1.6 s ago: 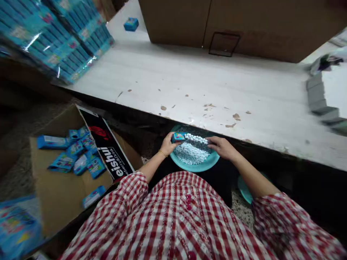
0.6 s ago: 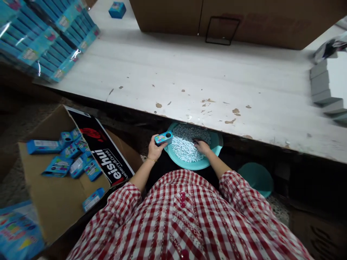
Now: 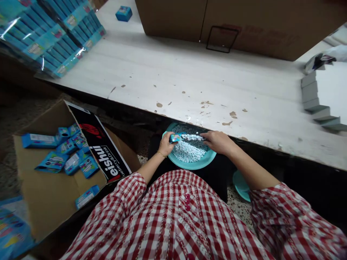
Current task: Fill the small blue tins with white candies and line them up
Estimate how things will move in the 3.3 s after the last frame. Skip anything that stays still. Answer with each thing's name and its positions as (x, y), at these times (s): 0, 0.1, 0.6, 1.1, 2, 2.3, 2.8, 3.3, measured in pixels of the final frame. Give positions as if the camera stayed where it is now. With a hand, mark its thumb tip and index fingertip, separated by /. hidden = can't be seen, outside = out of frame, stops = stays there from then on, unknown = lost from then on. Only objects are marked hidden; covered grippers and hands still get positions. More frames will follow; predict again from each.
narrow metal scoop: (193, 137) (193, 138) (192, 144) (193, 137) (195, 145) (189, 141) stops
small blue tin: (175, 138) (178, 139) (166, 138) (171, 137) (171, 139) (164, 138) (177, 140) (175, 140)
left hand: (177, 142)/(175, 135) (178, 142)/(177, 135) (169, 142)/(164, 136) (172, 141)/(167, 134) (172, 142)/(168, 136) (167, 142)/(162, 135) (177, 143)/(176, 137) (176, 144)/(174, 137)
right hand: (204, 141)/(200, 137) (202, 139)/(200, 139) (197, 147)/(195, 143) (202, 144)/(199, 138) (202, 148)/(200, 145) (196, 147)/(194, 143) (202, 142)/(200, 141) (201, 140)/(198, 141)

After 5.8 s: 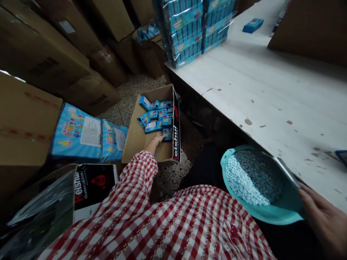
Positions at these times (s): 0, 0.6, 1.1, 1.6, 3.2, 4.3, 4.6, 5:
narrow metal scoop: hidden (266, 188) (274, 201) (251, 179) (246, 174) (272, 190) (251, 182) (270, 180)
small blue tin: (168, 134) (159, 125) (218, 189) (218, 175) (238, 163) (246, 169) (239, 163) (248, 170)
left hand: (167, 136)/(162, 135) (166, 127)/(156, 121) (213, 196)/(213, 184) (211, 188)/(220, 166) (238, 176)/(236, 152) (246, 180)/(247, 157) (240, 175)/(239, 151) (247, 181)/(249, 158)

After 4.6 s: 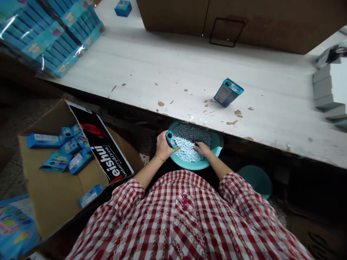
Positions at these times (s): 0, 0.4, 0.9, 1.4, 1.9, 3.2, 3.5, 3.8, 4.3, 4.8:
narrow metal scoop: (194, 144) (195, 137) (194, 137) (193, 143) (193, 138) (201, 129) (182, 126) (193, 112) (199, 123) (204, 132)
small blue tin: (172, 140) (182, 140) (186, 141) (171, 140) (182, 140) (183, 136) (182, 131) (201, 120) (211, 111) (223, 101)
small blue tin: (91, 196) (91, 196) (91, 196) (91, 196) (91, 196) (91, 196) (91, 196) (91, 196) (95, 190) (77, 171)
left hand: (180, 148)/(169, 130) (187, 147)/(179, 130) (190, 148)/(183, 131) (181, 147)/(169, 130) (187, 147)/(178, 130) (191, 146)/(181, 129) (189, 140)/(184, 125) (185, 142)/(167, 121) (97, 190)/(97, 180) (73, 160)/(72, 157)
right hand: (194, 146)/(193, 143) (204, 143)/(202, 139) (204, 138)/(203, 138) (192, 146)/(192, 142) (203, 143)/(200, 138) (205, 138)/(207, 135) (184, 136)/(191, 136) (204, 125)/(206, 121) unknown

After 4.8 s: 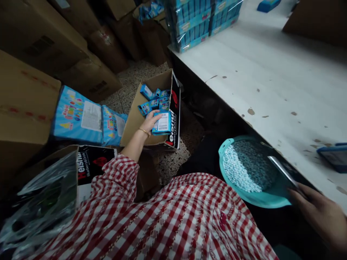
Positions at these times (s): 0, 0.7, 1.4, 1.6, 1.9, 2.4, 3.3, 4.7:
narrow metal scoop: (284, 172) (261, 183) (244, 169) (251, 166) (257, 171) (271, 173) hidden (272, 176)
small blue tin: (161, 123) (197, 178) (178, 176) (184, 176) (186, 171) (249, 158) (243, 150) (254, 164)
left hand: (163, 115)/(161, 112) (188, 181)/(201, 174) (176, 180)/(188, 174) (187, 177)/(195, 173) (190, 166)/(195, 160) (244, 164)/(249, 157) (235, 153)/(235, 144) (243, 164)/(250, 159)
right hand: (287, 190)/(287, 185) (270, 194)/(268, 191) (243, 170)/(243, 167) (257, 177)/(256, 172) (264, 183)/(261, 177) (286, 189)/(279, 179) unknown

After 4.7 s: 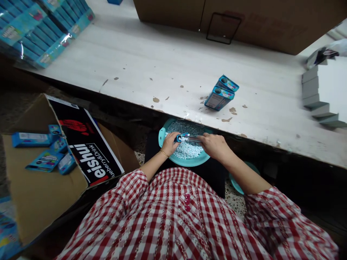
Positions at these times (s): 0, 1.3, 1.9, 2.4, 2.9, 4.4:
narrow metal scoop: (194, 139) (188, 136) (193, 138) (182, 142) (188, 138) (214, 147)
small blue tin: (182, 138) (176, 136) (177, 134) (165, 133) (178, 136) (217, 107)
left hand: (180, 141)/(181, 135) (177, 139)/(177, 132) (177, 139)/(176, 132) (166, 137)/(162, 130) (177, 140)/(176, 133) (215, 113)/(209, 89)
right hand: (199, 142)/(198, 139) (197, 141)/(194, 137) (203, 142)/(203, 139) (185, 144)/(184, 141) (198, 142)/(195, 137) (220, 152)/(217, 148)

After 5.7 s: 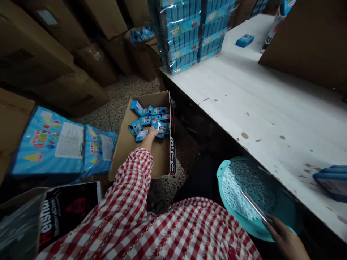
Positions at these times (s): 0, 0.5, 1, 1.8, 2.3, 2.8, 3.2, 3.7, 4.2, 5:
narrow metal scoop: (256, 207) (262, 203) (242, 190) (272, 199) (277, 200) (241, 188) (268, 195) (272, 196) (239, 187) (267, 196)
small blue tin: (160, 129) (189, 152) (199, 199) (246, 188) (246, 188) (229, 175) (239, 182) (246, 188) (230, 175) (243, 188)
left hand: (163, 131)/(157, 127) (190, 160)/(186, 148) (199, 210)/(206, 191) (242, 196)/(251, 177) (239, 193)/(249, 177) (229, 184)/(230, 163) (236, 191)/(243, 171) (238, 193)/(250, 177) (229, 184)/(232, 164) (239, 195)/(249, 177)
right hand: (263, 222)/(261, 217) (276, 219)/(270, 213) (242, 193)/(240, 188) (285, 217)/(277, 203) (299, 218)/(289, 210) (239, 191)/(238, 186) (280, 213)/(274, 201) (288, 208)/(280, 204) (239, 191)/(236, 186) (283, 212)/(276, 204)

